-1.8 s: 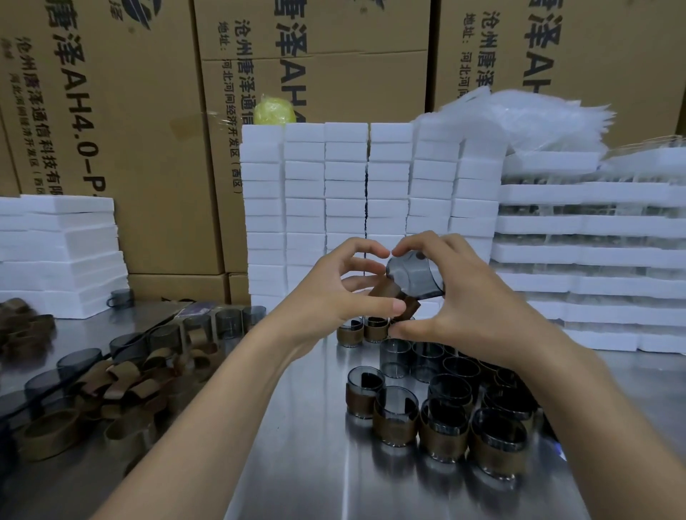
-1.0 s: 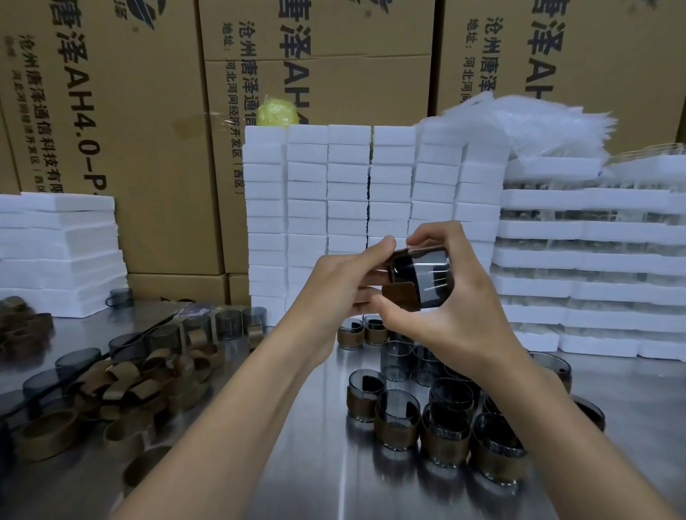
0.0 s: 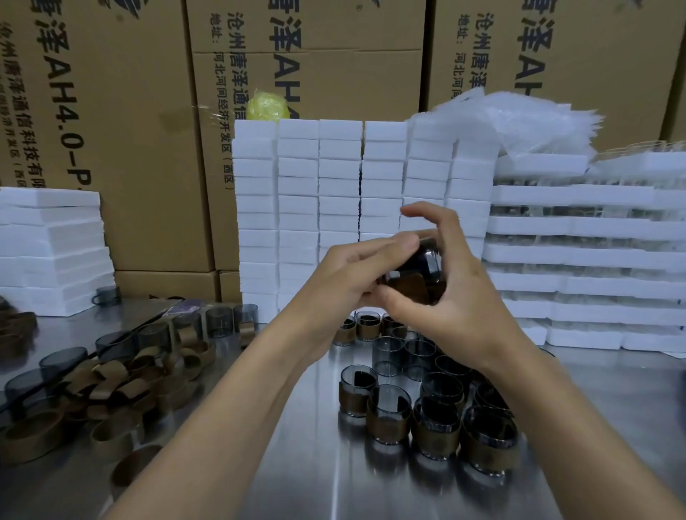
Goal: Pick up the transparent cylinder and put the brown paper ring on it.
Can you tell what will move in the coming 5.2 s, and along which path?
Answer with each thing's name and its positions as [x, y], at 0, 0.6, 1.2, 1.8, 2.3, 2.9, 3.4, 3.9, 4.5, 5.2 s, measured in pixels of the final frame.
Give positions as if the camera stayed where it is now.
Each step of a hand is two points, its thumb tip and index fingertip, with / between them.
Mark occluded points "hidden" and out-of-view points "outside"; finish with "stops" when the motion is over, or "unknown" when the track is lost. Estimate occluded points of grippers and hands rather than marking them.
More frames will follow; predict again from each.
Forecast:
smoky transparent cylinder: [418, 271] [388, 270] [383, 292] [398, 363] [402, 380] stops
brown paper ring: [408, 285] [388, 273] [382, 295] [396, 368] [402, 386] stops
smoky transparent cylinder: [387, 356] [387, 356] [387, 356] hidden hidden [368, 337] [367, 255] [372, 242] [392, 255] [348, 255]
left hand: [406, 234]/[429, 243] [368, 249]/[416, 277] [361, 268]/[404, 298] [347, 357]/[353, 365] [338, 357]/[348, 373] [338, 341]/[334, 325] [379, 273]/[355, 228] [356, 229]/[406, 263] [379, 236]/[427, 265] [312, 224]/[355, 238]
right hand: [379, 289]/[402, 209] [376, 292]/[394, 243] [385, 291]/[395, 286] [394, 358]/[405, 370] [405, 351]/[407, 369] [382, 334]/[376, 332] [378, 275]/[385, 217] [371, 281]/[382, 207] [374, 250]/[403, 225] [345, 258]/[333, 251]

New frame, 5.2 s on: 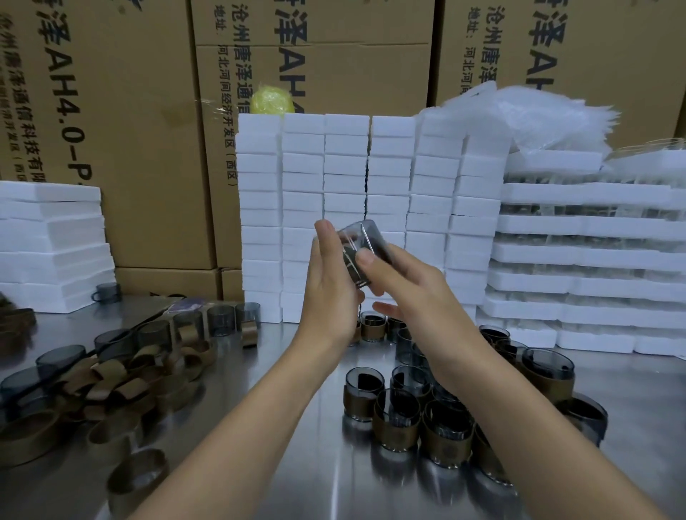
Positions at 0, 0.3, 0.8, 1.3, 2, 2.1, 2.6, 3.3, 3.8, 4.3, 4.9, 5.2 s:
smoky transparent cylinder: [364, 251] [379, 246] [392, 256] [425, 327] [477, 358] [471, 316] [441, 265] [481, 227] [475, 242] [442, 267] [447, 269] [446, 278]
brown paper ring: [250, 335] [250, 335] [250, 335] [250, 335] [314, 301] [341, 286] [430, 299] [466, 244] [454, 247] [439, 275] [453, 280] [446, 289]
left hand: [321, 219]/[365, 234] [349, 213]/[391, 223] [365, 236]/[378, 208] [292, 316]/[288, 303] [311, 312]/[309, 293] [337, 297]/[335, 274] [411, 320]/[418, 294] [423, 239]/[430, 233] [421, 213]/[428, 222] [415, 223]/[436, 244] [436, 234]/[454, 254] [444, 262]/[438, 263]
right hand: [356, 255]/[343, 247] [371, 256]/[362, 237] [378, 271]/[383, 255] [401, 348]/[421, 304] [448, 382]/[476, 334] [435, 325]/[472, 284] [402, 316]/[428, 236] [423, 253]/[487, 186] [414, 270]/[475, 208] [400, 282]/[435, 228] [414, 280]/[432, 236] [404, 306]/[428, 240]

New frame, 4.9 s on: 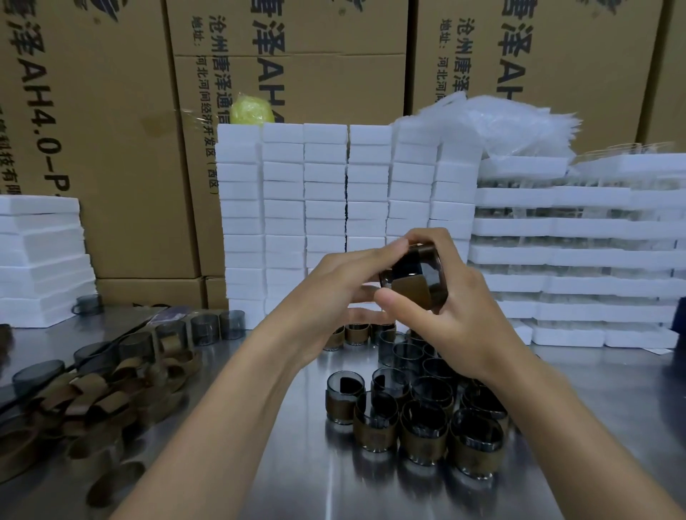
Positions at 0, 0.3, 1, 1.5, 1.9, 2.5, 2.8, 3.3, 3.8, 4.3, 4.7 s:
smoky transparent cylinder: [414, 276] [413, 283] [411, 288] [405, 284] [384, 250] [425, 313] [417, 358] [347, 358] [355, 360] stops
brown paper ring: [408, 288] [405, 297] [403, 302] [396, 293] [382, 261] [423, 317] [405, 359] [345, 364] [354, 366] stops
smoky transparent cylinder: [390, 345] [390, 345] [390, 345] [390, 345] [390, 345] [390, 345] [390, 345] [386, 350] [383, 352] [373, 294] [355, 218]
left hand: [400, 243]/[421, 261] [408, 270]/[406, 270] [398, 270]/[393, 265] [394, 263]/[394, 264] [357, 230]/[407, 254] [363, 264]/[393, 301] [285, 352]/[298, 359] [301, 374]/[308, 383] [302, 375]/[308, 386] [311, 350]/[317, 355] [335, 210]/[396, 231]
right hand: [380, 288]/[398, 245] [373, 312]/[394, 248] [373, 296]/[395, 253] [371, 306]/[396, 265] [379, 283]/[391, 243] [405, 320]/[421, 303] [394, 378]/[420, 338] [335, 369]/[361, 354] [389, 348]/[394, 348] [380, 293]/[374, 299] [353, 241]/[349, 238]

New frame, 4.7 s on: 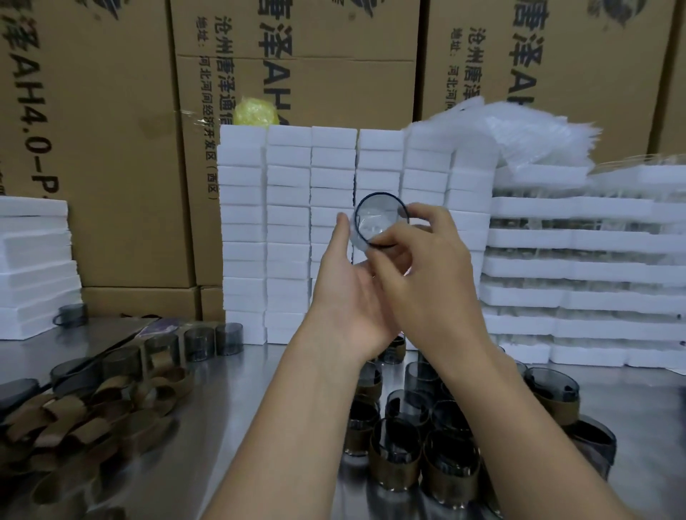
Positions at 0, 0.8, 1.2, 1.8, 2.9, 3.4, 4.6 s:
smoky transparent cylinder: [379, 222] [413, 237] [428, 229] [413, 222] [401, 218] [390, 201] [432, 200]
left hand: [355, 213]/[423, 238] [397, 221]/[456, 252] [419, 213]/[451, 243] [456, 236]/[418, 205] [410, 243]/[391, 171] [413, 236]/[379, 188] [416, 210]/[426, 174]
right hand: [375, 248]/[370, 244] [426, 223]/[416, 209] [404, 254]/[436, 211] [398, 267]/[424, 209] [421, 228]/[429, 174] [387, 222]/[386, 160] [420, 205]/[401, 216]

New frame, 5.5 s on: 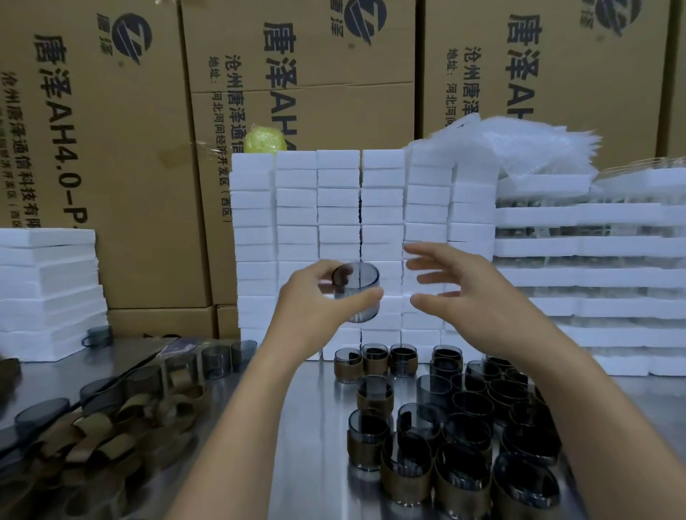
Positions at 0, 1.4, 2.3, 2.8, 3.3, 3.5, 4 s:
smoky transparent cylinder: [356, 291] [324, 352] [370, 289] [353, 279] [376, 280] [383, 276] [363, 300]
brown paper ring: hidden [347, 315] [402, 279] [385, 263] [383, 273] [383, 282] [357, 297]
left hand: [379, 289]/[358, 274] [326, 322]/[332, 324] [394, 261]/[380, 270] [369, 251]/[363, 269] [366, 250]/[414, 276] [365, 247]/[421, 254] [361, 259]/[380, 297]
right hand: [411, 293]/[402, 244] [364, 316]/[346, 310] [406, 269]/[408, 277] [384, 269]/[369, 277] [400, 268]/[368, 277] [420, 276]/[366, 304] [371, 321]/[381, 246]

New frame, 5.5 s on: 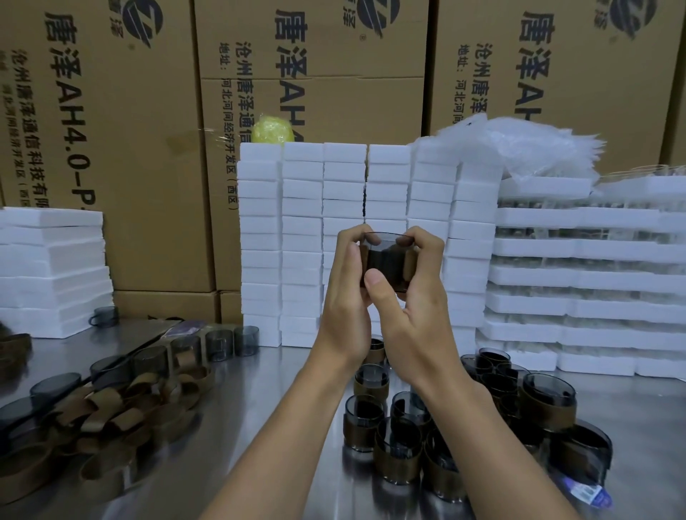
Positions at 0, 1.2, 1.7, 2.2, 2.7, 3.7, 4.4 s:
smoky transparent cylinder: [387, 262] [418, 242] [379, 266] [325, 376] [339, 389] stops
brown paper ring: [387, 265] [418, 242] [379, 269] [325, 378] [339, 395] stops
smoky transparent cylinder: [430, 382] [430, 382] [430, 382] [428, 382] [418, 347] [409, 250] [416, 258]
left hand: [354, 248]/[382, 250] [408, 260]/[392, 215] [391, 265]/[377, 248] [345, 383]/[333, 374] [342, 330]/[348, 324] [409, 277]/[405, 217] [414, 294]/[414, 224]
right hand: [374, 269]/[395, 236] [436, 237]/[411, 219] [409, 253]/[383, 254] [433, 375]/[427, 368] [428, 346]/[421, 343] [443, 242]/[428, 228] [434, 262]/[432, 237]

